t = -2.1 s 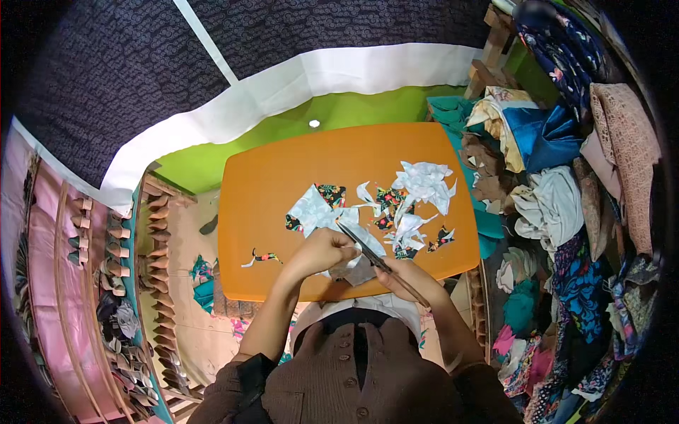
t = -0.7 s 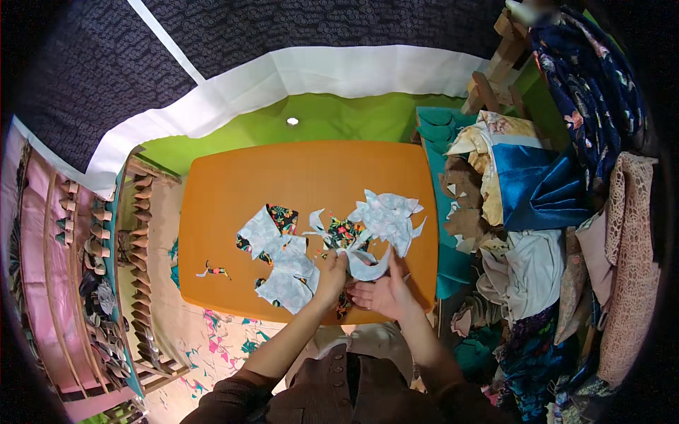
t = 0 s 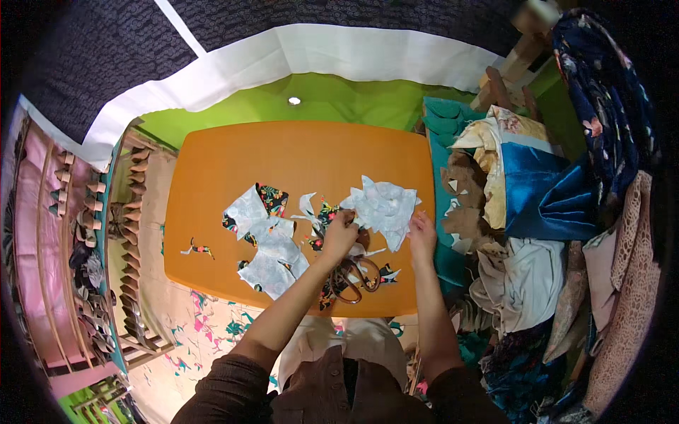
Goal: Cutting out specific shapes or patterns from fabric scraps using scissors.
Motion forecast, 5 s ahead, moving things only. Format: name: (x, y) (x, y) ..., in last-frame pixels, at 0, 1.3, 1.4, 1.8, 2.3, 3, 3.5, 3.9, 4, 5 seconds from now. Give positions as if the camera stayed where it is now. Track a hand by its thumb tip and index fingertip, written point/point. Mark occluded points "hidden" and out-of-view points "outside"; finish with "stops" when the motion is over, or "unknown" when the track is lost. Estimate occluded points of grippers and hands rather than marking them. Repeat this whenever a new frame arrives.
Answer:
large pale blue patterned fabric: (265, 237) (260, 236) (257, 237) (247, 237) (231, 239) (231, 191) (251, 202) (240, 209) (240, 211) (265, 220)
left hand: (356, 221)/(353, 213) (269, 279)/(267, 268) (265, 279)/(265, 267) (242, 254)/(253, 255) (234, 227)/(264, 237) (202, 165)/(209, 147) (264, 260)/(273, 259) (246, 250)/(254, 240) (250, 260)/(258, 248) (271, 294)/(269, 293)
right hand: (411, 220)/(416, 213) (288, 245)/(295, 245) (291, 244)/(298, 243) (290, 275)/(284, 268) (252, 264)/(255, 241) (284, 245)/(279, 237) (285, 264)/(292, 246) (285, 259)/(286, 246) (289, 258)/(290, 246) (353, 271)/(356, 260)

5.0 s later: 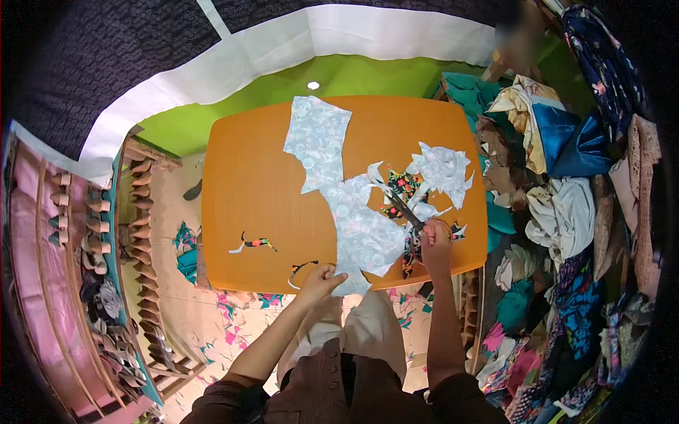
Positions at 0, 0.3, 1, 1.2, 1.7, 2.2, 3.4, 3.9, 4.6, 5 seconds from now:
large metal scissors: (418, 224) (418, 223) (435, 248) (411, 299) (367, 309) (374, 299) (379, 292) (385, 289) stops
large pale blue patterned fabric: (337, 193) (344, 194) (344, 198) (339, 200) (346, 208) (353, 218) (352, 217) (354, 216) (346, 216) (347, 214)
left hand: (344, 276)/(341, 275) (353, 274)/(351, 271) (355, 277)/(357, 274) (355, 282)/(357, 279) (349, 285)/(349, 282) (361, 287)/(357, 278) (374, 270)/(373, 273) (375, 275)/(375, 277) (370, 280)/(365, 284) (363, 284)/(360, 282)
right hand: (427, 233)/(428, 223) (426, 243)/(429, 225) (432, 256)/(430, 245) (409, 311)/(395, 301) (373, 313)/(354, 317) (384, 317)/(360, 302) (385, 311)/(369, 302) (388, 294)/(368, 299) (405, 299)/(372, 300) (408, 300)/(381, 302)

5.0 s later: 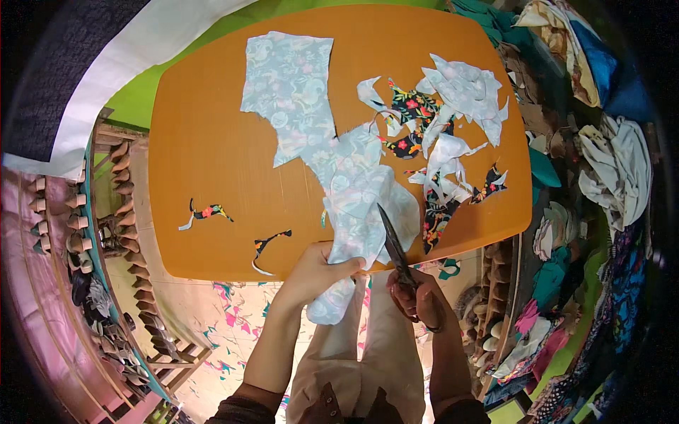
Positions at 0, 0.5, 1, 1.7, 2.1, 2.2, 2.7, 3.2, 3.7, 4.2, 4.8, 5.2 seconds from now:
large metal scissors: (401, 265) (388, 268) (389, 275) (396, 270) (402, 265) (402, 265) (404, 260) (406, 256) (397, 258) (385, 258) (371, 257) (358, 257)
large pale blue patterned fabric: (329, 157) (327, 157) (321, 154) (322, 154) (319, 151) (322, 151) (324, 154) (323, 154) (321, 151) (317, 151) stops
left hand: (362, 263)/(359, 260) (312, 254)/(304, 242) (345, 238)/(355, 244) (341, 230)/(353, 225) (339, 237)/(336, 231) (350, 235)/(346, 227) (360, 234)/(351, 241) (365, 234)/(353, 238) (361, 230)/(342, 219) (355, 242)/(331, 227) (325, 232)/(321, 222) (311, 231)/(308, 233)
right hand: (433, 290)/(390, 288) (419, 294)/(378, 290) (436, 291)/(378, 300) (439, 290)/(386, 293) (434, 290)/(394, 285) (429, 278)/(392, 284) (437, 277)/(393, 278) (443, 270)/(399, 280) (416, 264)/(394, 278) (406, 275)/(386, 279) (401, 284)/(374, 281) (390, 283)/(361, 281)

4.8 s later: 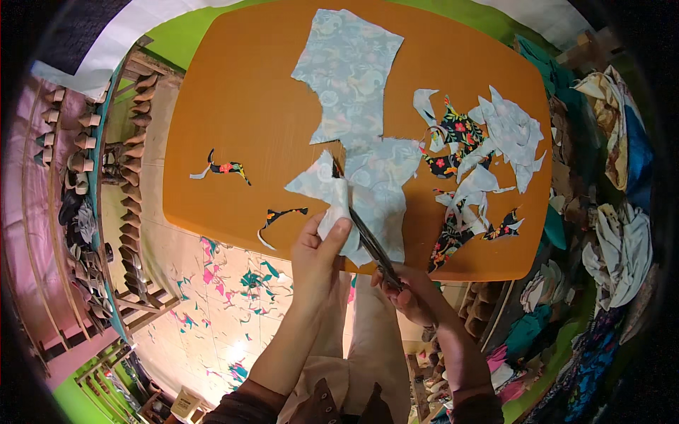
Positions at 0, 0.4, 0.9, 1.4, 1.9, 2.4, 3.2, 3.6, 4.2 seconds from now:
large metal scissors: (382, 261) (371, 257) (365, 258) (362, 255) (363, 248) (364, 252) (398, 239) (514, 209) (578, 232)
large pale blue patterned fabric: (359, 140) (359, 141) (356, 140) (359, 139) (361, 119) stops
small pale blue fabric piece: hidden hidden hidden hidden (329, 208) (315, 217) (336, 272) (447, 240) (559, 116)
left hand: (346, 223)/(343, 212) (331, 218)/(326, 218) (331, 219)/(321, 219) (330, 229)/(321, 229) (335, 242)/(326, 238) (314, 239)/(307, 238) (335, 281)/(345, 265) (451, 271)/(447, 259) (575, 169)/(556, 160)
right hand: (406, 297)/(375, 284) (399, 293)/(363, 281) (398, 276)/(353, 280) (392, 265)/(352, 282) (401, 249)/(348, 273) (399, 248)/(355, 281) (349, 274)/(363, 237) (485, 230)/(482, 190) (587, 272)/(546, 226)

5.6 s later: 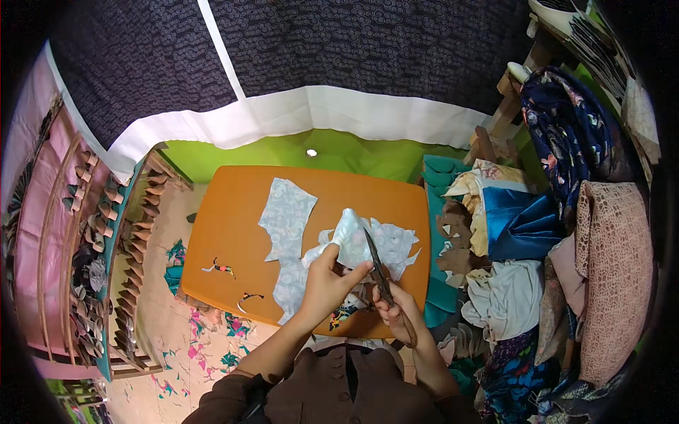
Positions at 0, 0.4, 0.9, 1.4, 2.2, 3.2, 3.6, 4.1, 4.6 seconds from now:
large metal scissors: (383, 284) (388, 288) (391, 289) (389, 290) (389, 294) (379, 295) (366, 299) (361, 294) (370, 297)
small pale blue fabric piece: (351, 240) (360, 244) (359, 245) (356, 246) (351, 251) (345, 244) (326, 256) (327, 245) (335, 242)
left hand: (368, 263)/(352, 260) (373, 275)/(361, 253) (375, 286)/(362, 255) (375, 285)/(350, 264) (379, 269)/(352, 271) (364, 285)/(345, 272) (354, 271)/(333, 277) (349, 271)/(326, 269) (358, 287)/(338, 290)
right hand: (395, 310)/(374, 296) (413, 314)/(377, 302) (412, 313)/(379, 300) (407, 320)/(384, 305) (398, 307)/(378, 309) (389, 319)/(375, 311) (368, 325)/(363, 310) (369, 320)/(356, 308) (388, 325)/(364, 315)

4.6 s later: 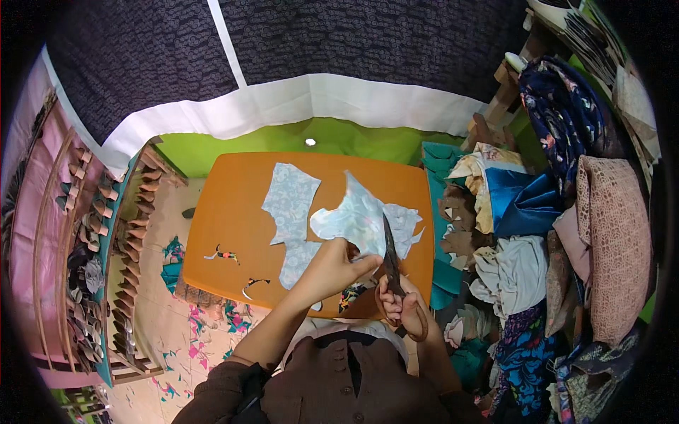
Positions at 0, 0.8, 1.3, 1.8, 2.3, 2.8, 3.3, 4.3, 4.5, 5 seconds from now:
large metal scissors: (393, 271) (404, 278) (400, 275) (399, 270) (407, 269) (404, 271) (404, 273) (397, 274) stops
small pale blue fabric piece: (354, 218) (363, 231) (363, 234) (372, 238) (373, 235) (369, 236) (373, 242) (368, 246) (366, 248) (368, 258)
left hand: (380, 262)/(358, 267) (392, 249)/(381, 253) (386, 258)/(363, 207) (388, 263)/(358, 196) (388, 255)/(352, 198) (386, 250)/(345, 196) (382, 257)/(344, 193) (375, 253)/(340, 197) (374, 253)/(336, 197) (379, 265)/(339, 198)
right hand: (415, 296)/(384, 292) (415, 304)/(395, 291) (413, 293)/(392, 287) (416, 286)/(393, 282) (419, 290)/(402, 285) (425, 286)/(398, 286) (423, 270)/(396, 286) (398, 278)/(388, 283) (397, 284)/(392, 288) (399, 286)/(396, 293)

